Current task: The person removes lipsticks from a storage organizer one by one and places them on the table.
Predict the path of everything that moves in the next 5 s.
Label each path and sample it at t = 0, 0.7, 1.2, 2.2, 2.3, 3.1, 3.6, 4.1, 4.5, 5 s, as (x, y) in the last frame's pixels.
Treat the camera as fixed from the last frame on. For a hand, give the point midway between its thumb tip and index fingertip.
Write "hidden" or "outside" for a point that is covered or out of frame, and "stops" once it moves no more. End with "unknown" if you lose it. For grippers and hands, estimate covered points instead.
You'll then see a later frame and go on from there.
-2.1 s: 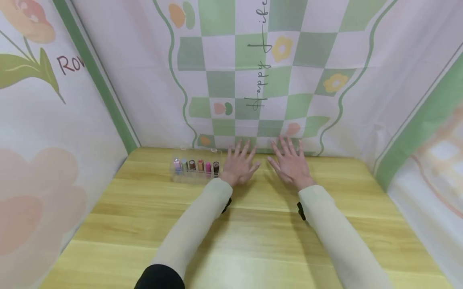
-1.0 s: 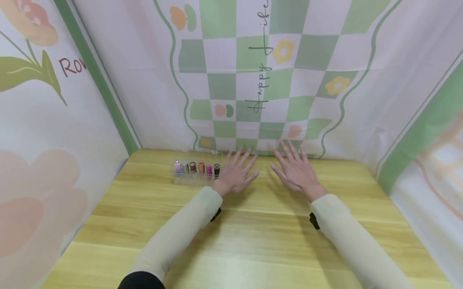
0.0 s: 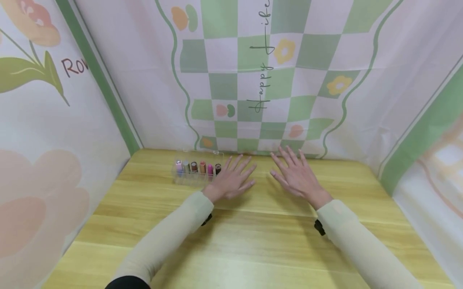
left hand: (265, 173) (260, 181) (257, 185) (234, 181) (231, 180) (210, 171) (198, 161) (195, 159) (191, 160) (187, 160)
right hand: (282, 163) (280, 166) (277, 168) (267, 170) (266, 170) (254, 168) (247, 165) (240, 164) (236, 163) (232, 163)

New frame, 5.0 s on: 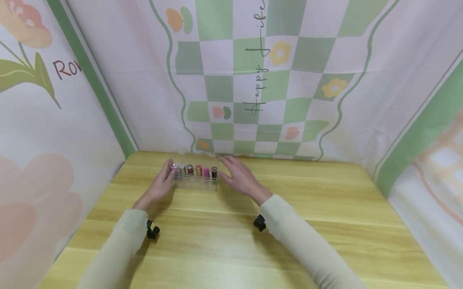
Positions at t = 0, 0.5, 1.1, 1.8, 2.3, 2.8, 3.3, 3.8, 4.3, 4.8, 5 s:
black lipstick: (214, 173) (214, 173) (215, 172) (213, 171) (213, 169) (213, 166) (216, 163) (222, 164) (224, 166) (224, 171) (224, 172)
right hand: (228, 165) (224, 167) (223, 171) (220, 169) (220, 163) (222, 159) (226, 156) (232, 156) (233, 159) (233, 164) (233, 165)

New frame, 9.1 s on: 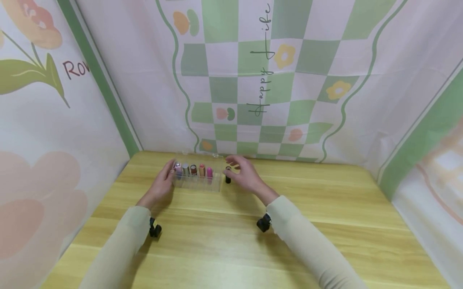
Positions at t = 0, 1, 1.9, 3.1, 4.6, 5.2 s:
bright pink lipstick: (210, 173) (210, 173) (209, 172) (209, 171) (217, 164) (225, 163)
right hand: (234, 165) (221, 167) (218, 170) (218, 169) (226, 158) (234, 158)

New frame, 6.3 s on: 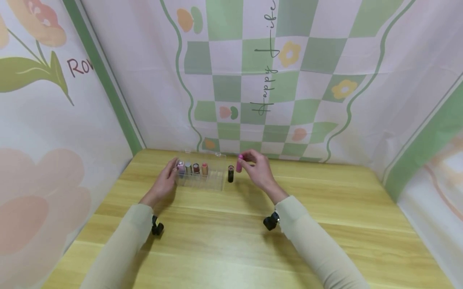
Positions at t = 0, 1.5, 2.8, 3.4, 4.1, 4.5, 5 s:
bright pink lipstick: (239, 164) (241, 170) (240, 176) stops
right hand: (249, 158) (250, 166) (250, 171) (252, 169) (254, 169) (251, 168) (243, 168)

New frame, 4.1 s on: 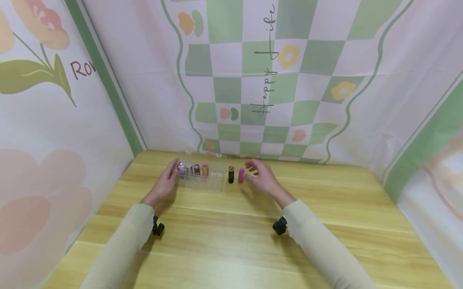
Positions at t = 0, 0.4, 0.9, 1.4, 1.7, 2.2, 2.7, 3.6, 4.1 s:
right hand: (254, 170) (251, 169) (243, 169) (234, 168) (229, 166) (221, 166) (218, 166) (214, 170) (213, 170)

